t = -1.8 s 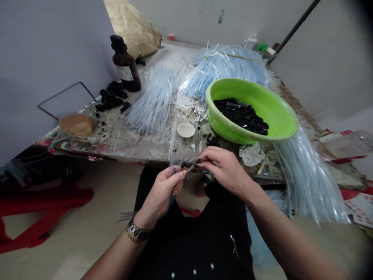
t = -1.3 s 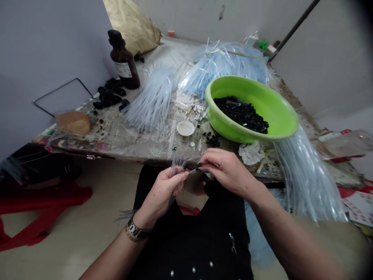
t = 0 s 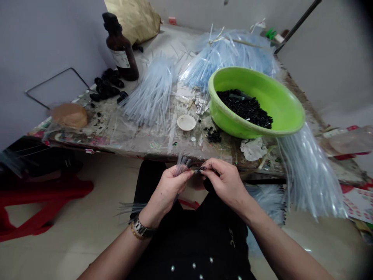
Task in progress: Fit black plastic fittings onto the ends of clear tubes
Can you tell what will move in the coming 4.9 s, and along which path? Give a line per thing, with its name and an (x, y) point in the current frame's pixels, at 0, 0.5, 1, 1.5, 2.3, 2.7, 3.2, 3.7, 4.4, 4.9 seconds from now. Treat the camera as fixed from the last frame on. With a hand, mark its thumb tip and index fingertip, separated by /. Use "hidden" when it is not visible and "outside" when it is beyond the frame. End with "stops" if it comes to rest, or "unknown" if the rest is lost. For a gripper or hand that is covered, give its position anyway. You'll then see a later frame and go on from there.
bundle of clear tubes: (178, 170) (178, 169) (181, 172) (184, 173) (185, 176) (179, 173) (182, 173) (185, 176) (188, 180) (201, 193)
left hand: (193, 173)/(188, 177) (193, 172)/(188, 175) (198, 176)/(194, 178) (201, 176)/(196, 181) (198, 184)/(199, 180) (192, 179)/(196, 175) (194, 179)/(197, 176) (198, 182)/(199, 178) (201, 192)/(204, 185) (213, 205)/(209, 201)
right hand: (203, 170)/(204, 176) (205, 175)/(204, 165) (205, 174)/(206, 181) (204, 173)/(206, 181) (205, 164)/(199, 163) (215, 159)/(211, 149) (254, 151)/(259, 141) (252, 145)/(250, 146) (254, 162)/(251, 155) (210, 189)/(209, 177)

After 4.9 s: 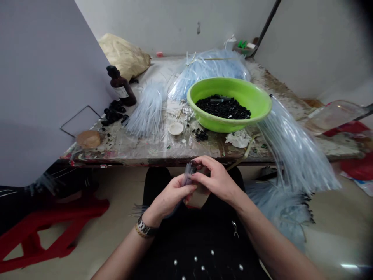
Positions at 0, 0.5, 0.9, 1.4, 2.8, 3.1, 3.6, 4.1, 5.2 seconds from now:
bundle of clear tubes: (187, 179) (191, 184) (189, 181) (181, 178) (169, 162) (167, 161) (162, 161) (160, 163) (158, 163)
black plastic fitting: hidden hidden hidden hidden (197, 135) (196, 136) (183, 127) (178, 127) hidden
left hand: (198, 187)/(196, 185) (203, 191)/(200, 189) (197, 187)/(196, 189) (190, 183)/(190, 184) (180, 163)/(177, 169) (177, 161)/(175, 166) (172, 160)/(171, 165) (169, 162)/(168, 167) (167, 162)/(168, 163)
right hand: (193, 174)/(192, 165) (198, 178)/(199, 177) (199, 177)/(199, 179) (199, 176)/(200, 176) (199, 141)/(198, 141) (197, 139)/(195, 141) (185, 130)/(184, 131) (179, 126)/(178, 129) (174, 123)/(174, 127)

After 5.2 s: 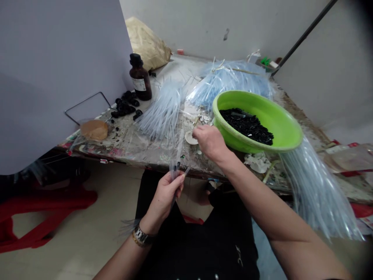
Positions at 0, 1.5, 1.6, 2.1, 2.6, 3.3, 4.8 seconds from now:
bundle of clear tubes: (174, 175) (182, 187) (184, 187) (189, 189) (188, 189) (197, 218) (203, 229)
black plastic fitting: hidden (208, 181) (209, 182) (212, 188) (218, 185) (226, 220) (231, 232)
left hand: (184, 176)/(184, 177) (196, 188)/(196, 189) (197, 188)/(197, 190) (203, 192)/(200, 201) (202, 193)/(202, 193) (213, 223)/(211, 229) (217, 237)/(216, 235)
right hand: (197, 133)/(196, 137) (211, 183)/(212, 189) (213, 184)/(213, 190) (214, 190)/(215, 199) (220, 187)/(221, 193) (230, 221)/(230, 231) (233, 235)/(235, 243)

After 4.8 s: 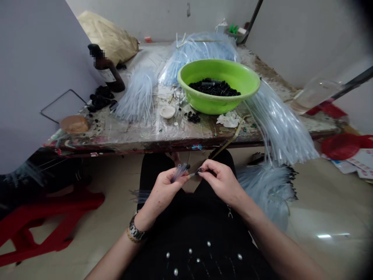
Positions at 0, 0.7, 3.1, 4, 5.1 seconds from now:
bundle of clear tubes: (177, 175) (177, 171) (168, 164) (168, 162) (170, 165)
black plastic fitting: (199, 170) (191, 172) (185, 160) stops
left hand: (188, 176)/(189, 178) (186, 171)/(187, 174) (177, 163)/(178, 167) (179, 161)/(181, 163) (182, 164)/(181, 168)
right hand: (201, 173)/(203, 177) (194, 171)/(194, 175) (186, 162)/(185, 162) (188, 158)/(188, 161) (189, 162)/(188, 166)

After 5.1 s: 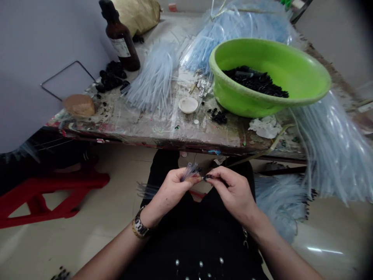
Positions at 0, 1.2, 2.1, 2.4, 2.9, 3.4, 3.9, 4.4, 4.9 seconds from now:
bundle of clear tubes: (186, 175) (189, 175) (185, 172) (186, 172) (180, 164) (181, 165) (184, 166) (184, 165) (182, 163)
black plastic fitting: (207, 177) (207, 177) (203, 175) (203, 177) (195, 160) hidden hidden hidden hidden
left hand: (200, 178)/(199, 182) (202, 176)/(200, 183) (200, 176)/(195, 180) (201, 178)/(195, 182) (195, 170)/(191, 172) (192, 172)/(189, 175) (196, 174)/(191, 177) (194, 172)/(194, 172) (193, 170)/(193, 169)
right hand: (210, 178)/(209, 183) (209, 178)/(210, 186) (206, 176)/(204, 180) (205, 175)/(204, 181) (208, 162)/(202, 152) (193, 162)/(189, 150) (194, 162)/(189, 157) (197, 162)/(194, 155) (194, 159)/(190, 157)

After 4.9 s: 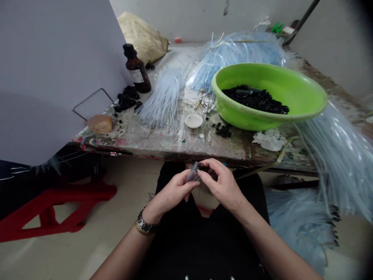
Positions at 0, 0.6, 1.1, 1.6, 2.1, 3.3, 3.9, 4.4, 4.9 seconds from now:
bundle of clear tubes: (191, 176) (187, 175) (178, 172) (168, 166) (173, 168) (178, 169) (178, 170) (176, 167) (174, 167)
black plastic fitting: hidden hidden hidden hidden hidden hidden (213, 133) (211, 130) (206, 119)
left hand: (201, 183)/(201, 181) (200, 182)/(196, 179) (192, 172)/(189, 175) (181, 164)/(179, 166) (187, 166)/(185, 169) (191, 169)/(189, 172) (191, 169)/(189, 172) (189, 167)/(187, 170) (187, 165)/(186, 168)
right hand: (201, 172)/(198, 169) (201, 173)/(200, 173) (199, 168)/(197, 169) (214, 146)/(212, 148) (227, 133)/(223, 133) (216, 138)/(214, 140) (213, 136)/(214, 139) (213, 133)/(209, 134) (206, 123)/(206, 124)

